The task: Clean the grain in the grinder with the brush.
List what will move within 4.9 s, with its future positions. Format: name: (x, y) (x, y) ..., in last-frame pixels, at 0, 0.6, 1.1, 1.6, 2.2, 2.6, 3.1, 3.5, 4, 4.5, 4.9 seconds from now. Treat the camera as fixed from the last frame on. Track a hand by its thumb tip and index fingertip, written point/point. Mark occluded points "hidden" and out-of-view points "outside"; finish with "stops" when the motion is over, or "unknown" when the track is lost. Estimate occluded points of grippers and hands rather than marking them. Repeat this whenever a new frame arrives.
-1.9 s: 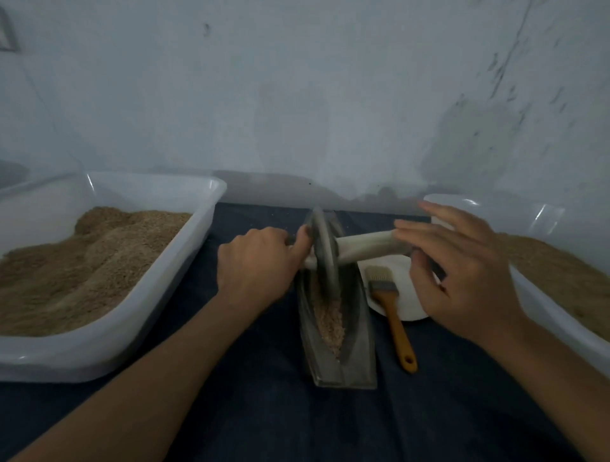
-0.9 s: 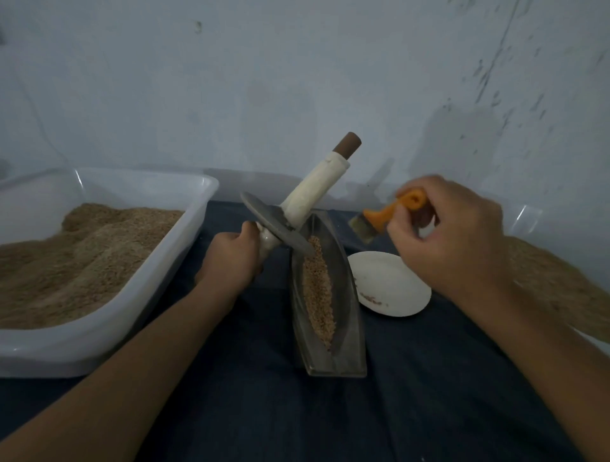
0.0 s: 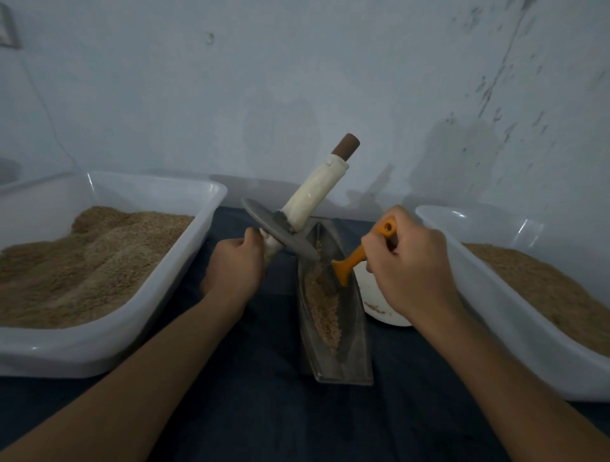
metal grinding wheel with white handle: (281, 230) (273, 224) (271, 222) (275, 224) (282, 229) (284, 230) (285, 231) (287, 234) (290, 236) stops
orange-handled brush: (355, 258) (335, 236) (335, 226) (339, 259) (370, 273) (353, 267) (370, 275) (357, 267) (363, 275) (368, 274) (352, 266)
left hand: (253, 229)/(269, 260) (248, 228)/(268, 255) (247, 226)/(265, 251) (250, 229)/(268, 257) (256, 232)/(274, 252) (258, 232)/(278, 251) (259, 232)/(277, 256) (261, 232)/(274, 267) (262, 232)/(278, 260) (263, 234)/(277, 261) (261, 233)/(269, 267)
right hand: (372, 232)/(379, 248) (348, 218)/(355, 232) (351, 209)/(356, 217) (350, 217)/(357, 247) (390, 176)/(395, 232) (366, 183)/(372, 229) (391, 172)/(402, 229) (381, 187)/(381, 232) (377, 188)/(381, 235) (385, 186)/(388, 238) (366, 191)/(369, 235)

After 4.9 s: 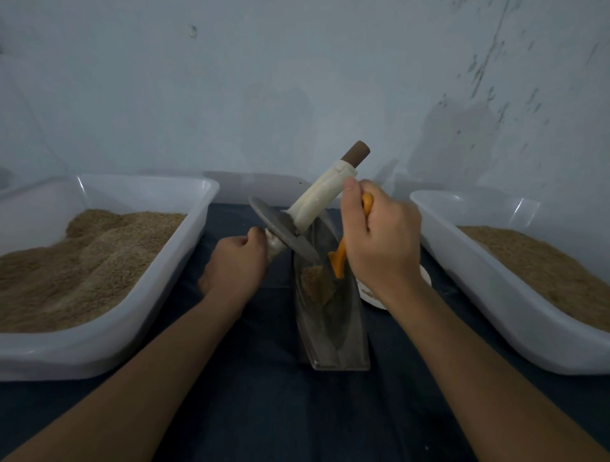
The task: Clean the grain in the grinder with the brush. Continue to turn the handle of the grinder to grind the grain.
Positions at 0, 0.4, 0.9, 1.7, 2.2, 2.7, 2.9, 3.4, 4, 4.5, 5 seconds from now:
metal grinding wheel with white handle: (285, 230) (286, 231) (289, 231) (322, 255) (317, 246) (329, 261) (331, 266) (314, 244) (323, 260) (326, 262) (320, 251)
orange-handled brush: (340, 254) (345, 258) (431, 202) (398, 301) (410, 306) stops
left hand: (254, 227)/(264, 261) (255, 228)/(264, 262) (258, 219)/(264, 254) (302, 232)/(279, 256) (288, 235)/(279, 236) (293, 243)/(279, 259) (284, 246)/(276, 265) (279, 233)/(277, 233) (280, 242)/(271, 261) (283, 241)/(272, 264) (282, 239)/(278, 244)
right hand: (354, 178)/(360, 223) (355, 178)/(360, 225) (489, 124)/(464, 177) (384, 314)/(396, 318) (347, 223)/(363, 244) (371, 242)/(376, 271) (377, 247)/(382, 275) (357, 220)/(363, 238) (368, 236)/(376, 270) (371, 239)/(376, 269) (362, 226)/(375, 254)

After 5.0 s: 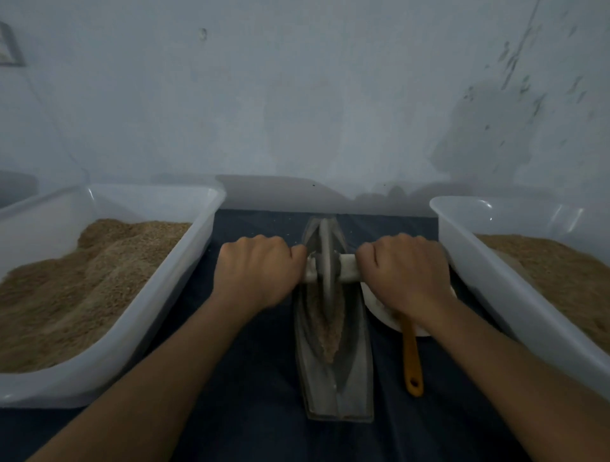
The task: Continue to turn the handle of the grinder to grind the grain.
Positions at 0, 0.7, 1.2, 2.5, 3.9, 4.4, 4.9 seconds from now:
metal grinding wheel with white handle: (327, 268) (328, 295) (330, 254) (325, 259) (329, 293) (331, 254) (329, 290)
left hand: (287, 254)/(281, 260) (286, 268)/(273, 303) (302, 228)/(280, 246) (296, 245)/(281, 253) (283, 262)/(276, 292) (294, 232)/(284, 246) (275, 273)/(272, 290)
right hand: (373, 241)/(388, 272) (380, 268)/(390, 297) (363, 231)/(375, 250) (372, 253)/(372, 248) (379, 268)/(390, 301) (367, 244)/(371, 248) (376, 265)/(389, 301)

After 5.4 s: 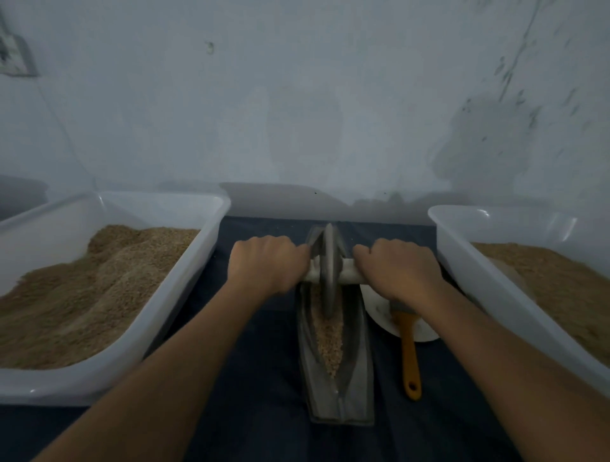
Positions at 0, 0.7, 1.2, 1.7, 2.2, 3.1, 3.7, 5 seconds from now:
metal grinding wheel with white handle: (330, 270) (329, 275) (341, 308) (328, 275) (334, 305) (335, 298) (329, 257) (326, 273)
left hand: (294, 252)/(282, 260) (283, 267)/(280, 271) (305, 281)/(282, 307) (282, 269)/(281, 271) (290, 276)/(276, 305) (291, 272)/(281, 299) (298, 235)/(286, 249) (286, 264)/(283, 267)
right hand: (369, 252)/(374, 262) (363, 256)/(378, 265) (392, 285)/(394, 315) (367, 254)/(383, 271) (383, 281)/(393, 309) (385, 278)/(392, 310) (368, 243)/(372, 244) (368, 250)/(377, 268)

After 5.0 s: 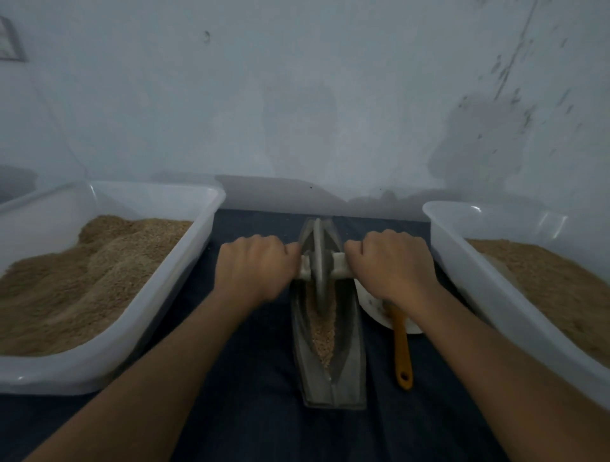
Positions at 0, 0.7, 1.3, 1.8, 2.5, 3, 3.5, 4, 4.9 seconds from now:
metal grinding wheel with white handle: (320, 266) (326, 256) (325, 280) (328, 261) (329, 285) (322, 256) (329, 265) (324, 269) (331, 287)
left hand: (280, 256)/(278, 259) (303, 236)/(282, 245) (268, 274)/(267, 291) (293, 238)/(280, 249) (283, 254)/(274, 285) (291, 241)/(284, 244) (288, 247)/(283, 248) (290, 249)/(276, 260) (285, 254)/(276, 288)
right hand: (362, 243)/(371, 262) (360, 246)/(366, 253) (366, 255)/(379, 291) (365, 251)/(371, 253) (373, 265)/(381, 299) (359, 234)/(370, 253) (363, 248)/(376, 263) (368, 246)/(378, 276) (380, 267)/(384, 298)

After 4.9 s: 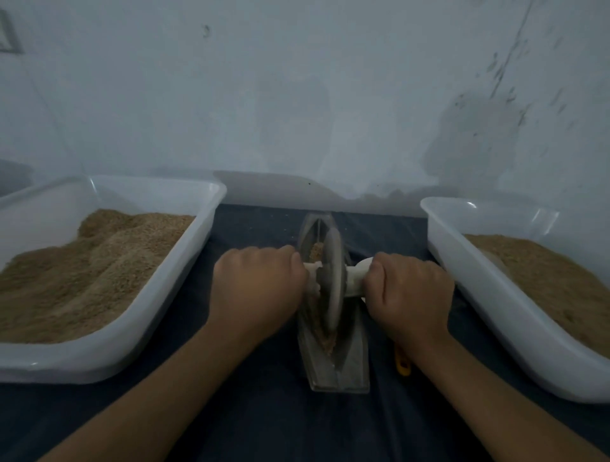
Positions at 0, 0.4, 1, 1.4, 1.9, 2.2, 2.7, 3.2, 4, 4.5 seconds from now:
metal grinding wheel with white handle: (333, 279) (326, 256) (329, 269) (330, 273) (328, 248) (329, 276) (327, 250) (326, 260) (325, 243) (326, 283)
left hand: (288, 247)/(280, 280) (284, 239)/(281, 252) (275, 257)/(274, 272) (279, 247)/(277, 277) (305, 218)/(283, 234) (285, 256)/(276, 280) (299, 230)/(286, 233) (278, 255)/(277, 261) (291, 221)/(286, 233) (290, 278)/(284, 295)
right hand: (381, 259)/(384, 290) (364, 234)/(375, 261) (372, 249)/(379, 281) (371, 252)/(378, 282) (363, 238)/(368, 242) (372, 254)/(381, 285) (363, 234)/(373, 249) (367, 239)/(379, 271) (366, 238)/(366, 235) (372, 260)/(381, 289)

